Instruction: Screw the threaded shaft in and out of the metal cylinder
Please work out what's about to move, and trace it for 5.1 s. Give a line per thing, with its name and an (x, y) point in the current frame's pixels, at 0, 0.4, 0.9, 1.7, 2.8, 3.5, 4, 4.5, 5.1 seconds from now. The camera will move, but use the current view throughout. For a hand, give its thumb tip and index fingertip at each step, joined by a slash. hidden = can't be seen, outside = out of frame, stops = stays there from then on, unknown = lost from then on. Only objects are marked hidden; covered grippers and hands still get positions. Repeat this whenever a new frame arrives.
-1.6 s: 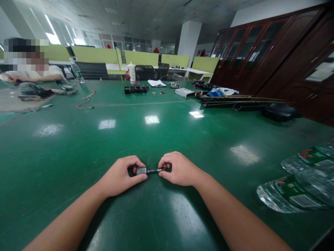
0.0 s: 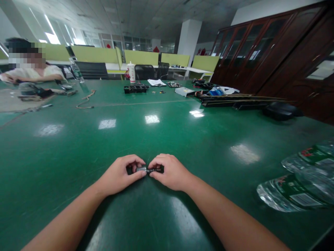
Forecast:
black coil spring: (154, 170) (154, 171) (154, 171) (154, 171) (160, 171) (167, 167) (155, 172) stops
right hand: (151, 174)/(149, 172) (150, 175)/(148, 171) (149, 176)/(146, 173) (150, 176)/(149, 173) (156, 175)/(155, 172) (164, 172)/(162, 170) (155, 175)/(149, 169) (153, 175)/(149, 172) (150, 177)/(147, 173)

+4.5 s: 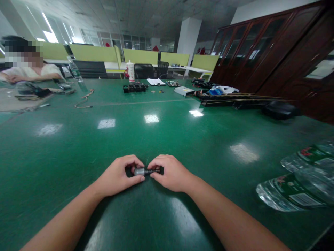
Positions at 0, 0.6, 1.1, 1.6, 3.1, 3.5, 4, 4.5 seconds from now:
black coil spring: (154, 171) (154, 172) (155, 172) (156, 173) (166, 165) (165, 163) (161, 168) (154, 171)
right hand: (153, 175)/(148, 172) (150, 177)/(146, 173) (151, 177)/(148, 174) (153, 178)/(151, 174) (162, 169)/(160, 167) (165, 166)/(162, 164) (156, 172)/(153, 167) (152, 175)/(149, 171)

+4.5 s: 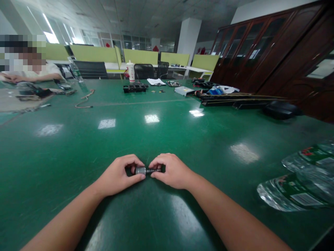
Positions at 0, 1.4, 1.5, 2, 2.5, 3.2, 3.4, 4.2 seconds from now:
black coil spring: (154, 171) (154, 170) (153, 170) (154, 170) (154, 172) (160, 170) (167, 167) (162, 168)
right hand: (152, 175)/(149, 171) (149, 176)/(146, 171) (149, 176)/(146, 170) (150, 175)/(148, 172) (151, 176)/(150, 173) (157, 174)/(156, 171) (164, 170)/(163, 169) (157, 173)/(156, 171)

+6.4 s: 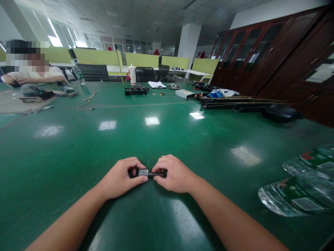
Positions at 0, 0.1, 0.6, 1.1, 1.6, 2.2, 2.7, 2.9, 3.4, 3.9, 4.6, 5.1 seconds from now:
black coil spring: (158, 174) (159, 174) (159, 174) (163, 171) (169, 168) (170, 168) (155, 174) (155, 173) (155, 174) (155, 174) (158, 173) (158, 174)
right hand: (156, 178)/(153, 176) (157, 178)/(154, 176) (155, 180)/(154, 176) (160, 176)/(159, 174) (166, 172)/(165, 170) (166, 173)/(165, 170) (153, 178)/(150, 174) (153, 177)/(150, 174) (151, 179)/(148, 176) (153, 178)/(150, 176) stops

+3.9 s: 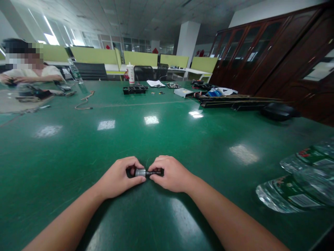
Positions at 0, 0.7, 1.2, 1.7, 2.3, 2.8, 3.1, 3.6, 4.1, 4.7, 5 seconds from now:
black coil spring: (154, 173) (157, 172) (157, 173) (161, 171) (169, 163) (161, 170) (155, 173) stops
right hand: (152, 177)/(149, 175) (154, 176)/(151, 174) (153, 178)/(152, 175) (158, 175)/(155, 173) (167, 167)/(165, 165) (157, 174)/(154, 170) (154, 178)/(150, 174) stops

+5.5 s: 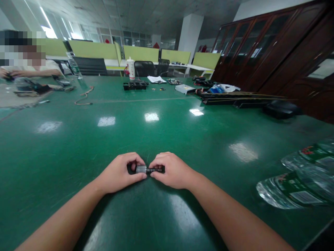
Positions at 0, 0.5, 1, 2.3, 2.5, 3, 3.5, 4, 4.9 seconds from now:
black coil spring: (155, 170) (156, 170) (156, 170) (168, 162) (168, 163) (153, 170) (154, 170) (154, 169) (157, 170)
right hand: (152, 174)/(149, 172) (152, 174)/(150, 171) (152, 174)/(150, 172) (167, 166)/(164, 164) (169, 166)/(165, 164) (150, 174)/(147, 170) (149, 175)/(147, 171) (150, 174)/(147, 171) (155, 174)/(153, 171)

